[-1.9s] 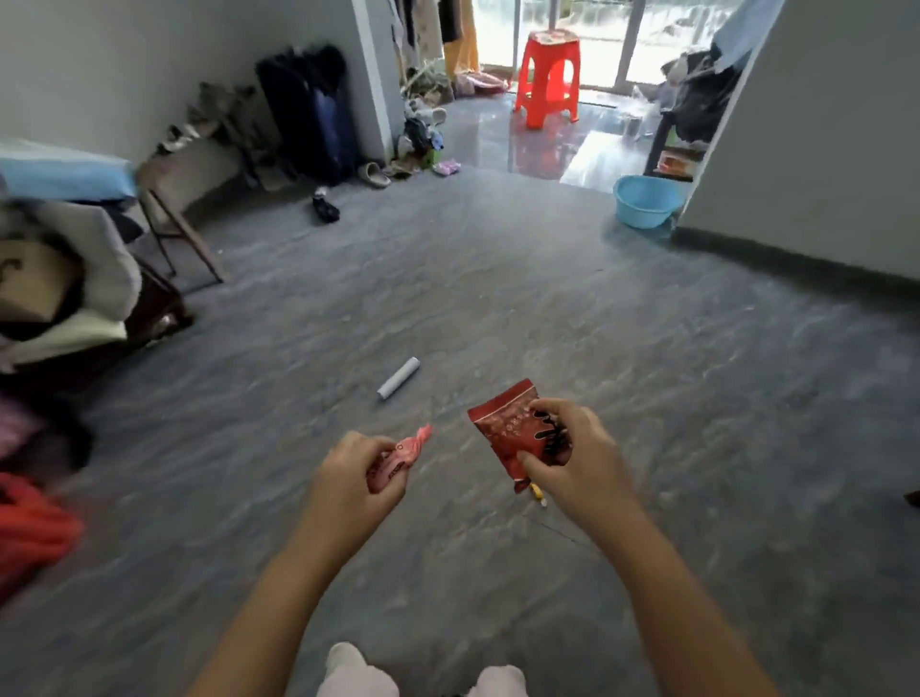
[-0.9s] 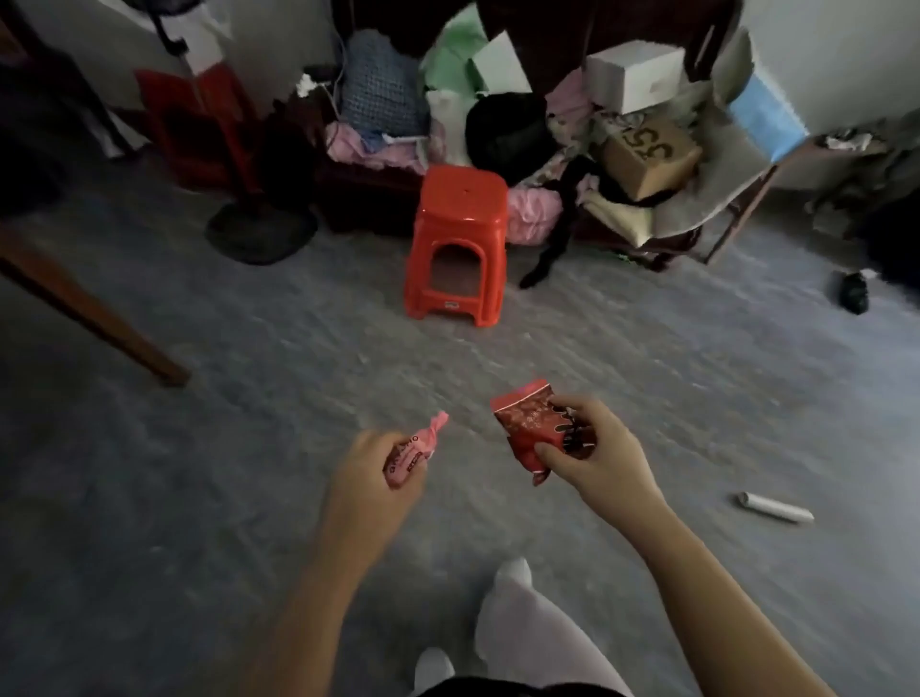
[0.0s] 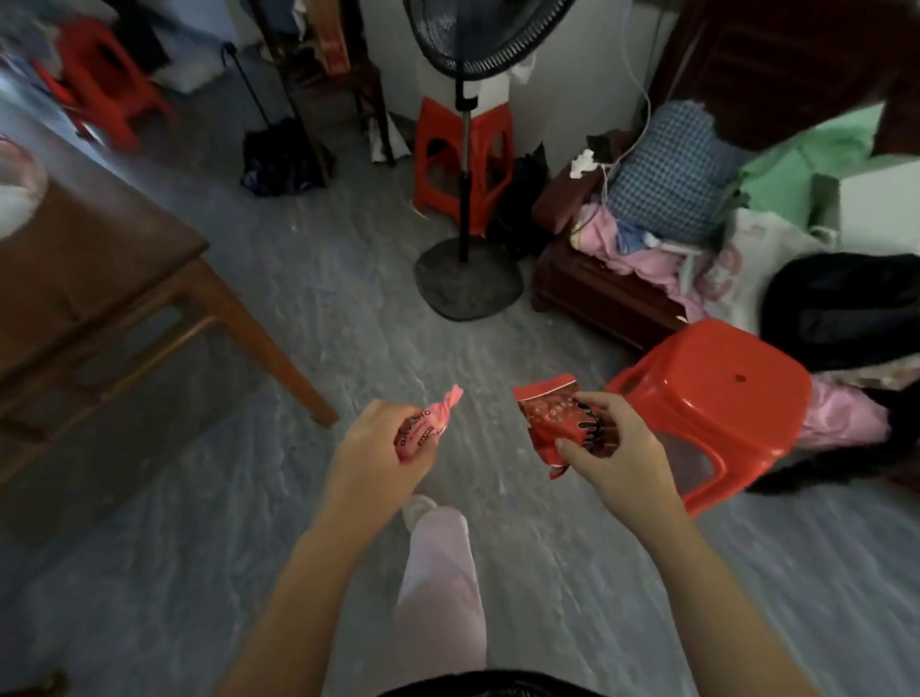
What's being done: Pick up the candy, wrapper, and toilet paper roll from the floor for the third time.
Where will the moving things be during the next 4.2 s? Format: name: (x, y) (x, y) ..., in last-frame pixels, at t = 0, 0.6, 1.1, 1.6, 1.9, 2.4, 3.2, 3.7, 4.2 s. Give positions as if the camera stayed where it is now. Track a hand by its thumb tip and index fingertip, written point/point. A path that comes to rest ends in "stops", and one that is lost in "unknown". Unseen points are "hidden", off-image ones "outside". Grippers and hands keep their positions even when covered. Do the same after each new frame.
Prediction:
pink wrapped candy: (425, 425) (298, 175) (231, 78) (72, 80) outside outside outside outside hidden
red snack wrapper: (562, 421) (382, 164) (280, 44) (134, 50) (24, 68) outside outside outside hidden
left hand: (434, 434)/(425, 422) (308, 182)/(306, 192) (241, 97)/(230, 94) (92, 100)/(78, 97) outside outside outside (25, 176)/(48, 209) (259, 162)/(282, 187)
right hand: (557, 447)/(569, 398) (392, 183)/(384, 151) (294, 70)/(280, 43) (157, 74)/(135, 54) (60, 98)/(28, 79) outside outside outside (171, 188)/(177, 218)

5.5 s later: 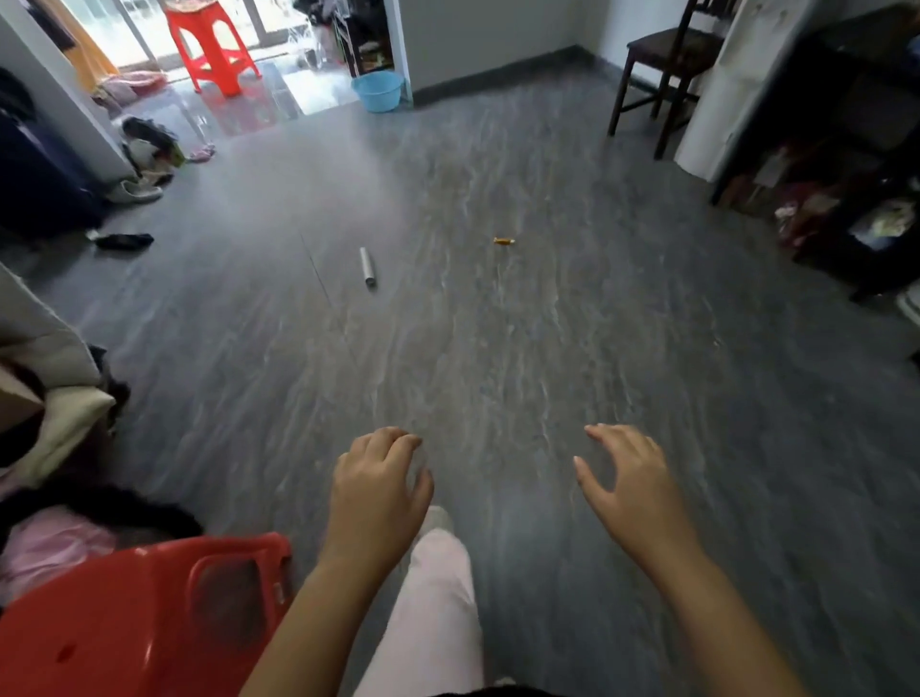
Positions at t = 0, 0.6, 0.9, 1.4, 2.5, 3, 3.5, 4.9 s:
gold wrapped candy: (503, 240) (503, 240) (503, 240) (503, 240) (500, 240) (501, 252) (450, 240) (407, 245)
left hand: (423, 469)/(416, 453) (424, 186)/(420, 195) (434, 128)/(430, 139) (409, 85)/(406, 95) (450, 218)/(450, 221) (447, 230)/(447, 233) (415, 237)/(413, 241) (382, 268)/(371, 268)
right hand: (578, 456)/(587, 436) (502, 181)/(510, 185) (501, 126)/(507, 140) (463, 92)/(466, 96) (492, 235)/(495, 233) (496, 246)/(497, 243) (448, 235)/(446, 232) (404, 241)/(402, 238)

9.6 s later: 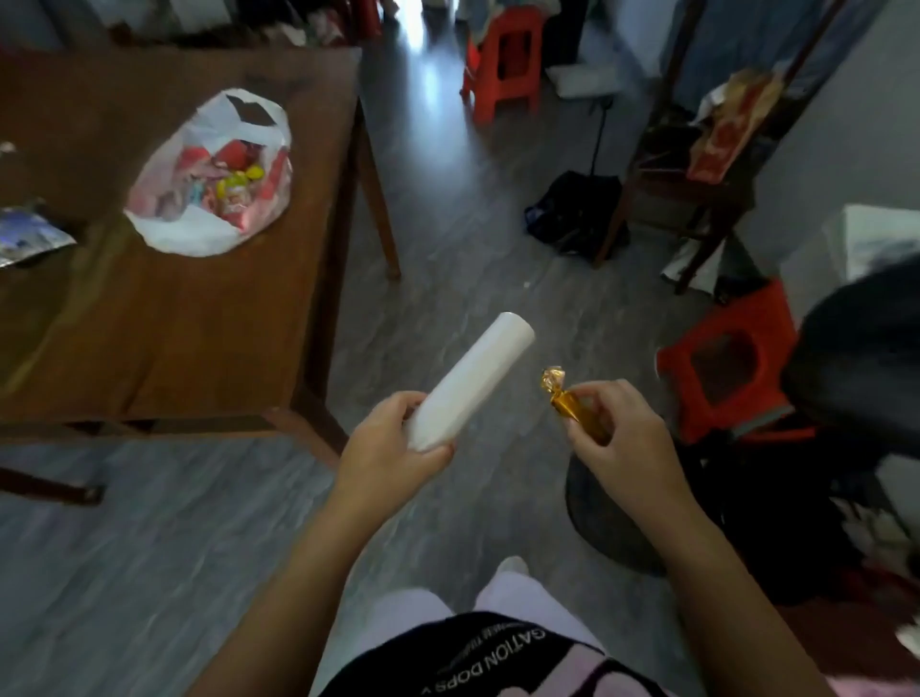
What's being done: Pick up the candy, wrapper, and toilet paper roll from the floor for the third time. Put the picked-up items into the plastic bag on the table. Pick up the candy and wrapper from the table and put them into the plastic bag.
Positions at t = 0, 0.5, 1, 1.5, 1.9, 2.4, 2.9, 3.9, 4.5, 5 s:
white paper roll: (469, 382) (358, 216) (199, 170) (129, 166) (179, 157) (178, 171) (171, 182) stops
gold wrapped candy: (575, 410) (441, 233) (294, 168) (221, 191) stops
left hand: (453, 444)/(433, 400) (362, 253)/(336, 230) (217, 194)/(176, 188) (163, 184)/(121, 190) (188, 177)/(144, 169) (187, 186)/(148, 187) (170, 228)/(154, 254) outside outside outside
right hand: (564, 420)/(565, 396) (432, 236)/(430, 223) (290, 169)/(277, 156) (218, 179)/(205, 174) (220, 129)/(208, 122) (214, 128)/(201, 123) (183, 171)/(166, 171) (128, 545)/(92, 552) outside outside

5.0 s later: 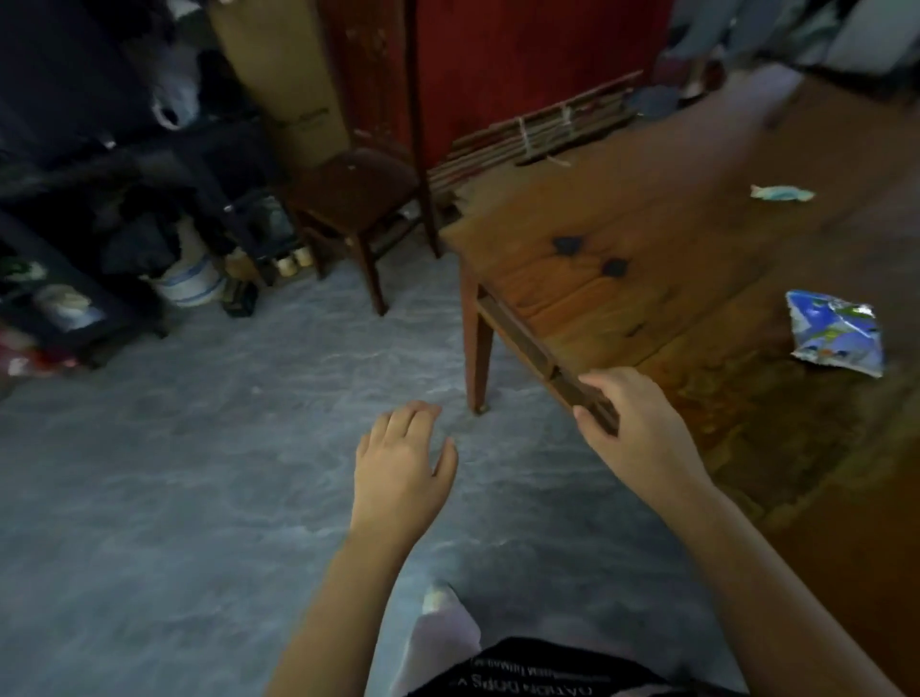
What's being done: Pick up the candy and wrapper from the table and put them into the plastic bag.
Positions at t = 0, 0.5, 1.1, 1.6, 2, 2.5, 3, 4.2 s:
blue snack packet: (835, 332) (835, 332) (821, 326) (813, 265) (843, 240) (832, 256) (782, 305) outside
light blue wrapped candy: (782, 193) (782, 193) (782, 193) (782, 193) (782, 193) (776, 194) (691, 229) outside
left hand: (448, 438)/(435, 419) (564, 314)/(557, 304) (674, 261)/(681, 242) (712, 199)/(716, 184) (776, 192)/(777, 170) (774, 195)/(783, 185) (686, 238)/(703, 221) outside
right hand: (577, 407)/(582, 375) (704, 363)/(725, 342) (801, 324)/(865, 308) (801, 260)/(861, 240) (832, 229)/(892, 221) (821, 245)/(881, 237) (770, 301)/(826, 284) outside

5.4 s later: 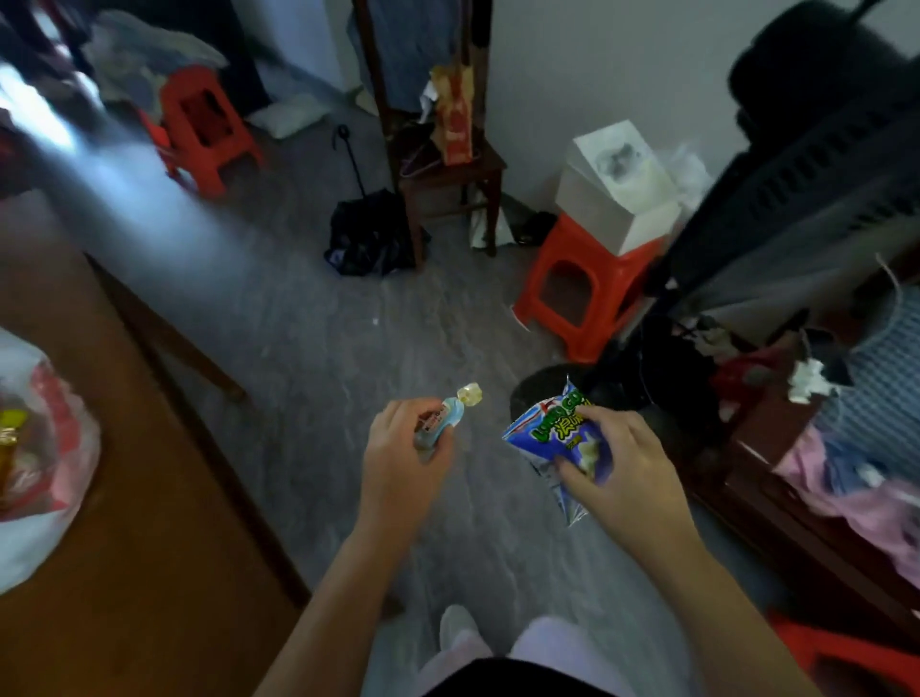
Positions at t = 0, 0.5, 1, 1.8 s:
blue snack packet: (561, 438) (397, 279) (145, 299) outside
light blue wrapped candy: (441, 418) (302, 332) (24, 386) outside
left hand: (443, 434)/(440, 414) (311, 342)/(299, 322) (41, 388)/(1, 382) outside
right hand: (556, 462)/(574, 412) (402, 289)/(398, 254) (153, 300)/(133, 280) outside

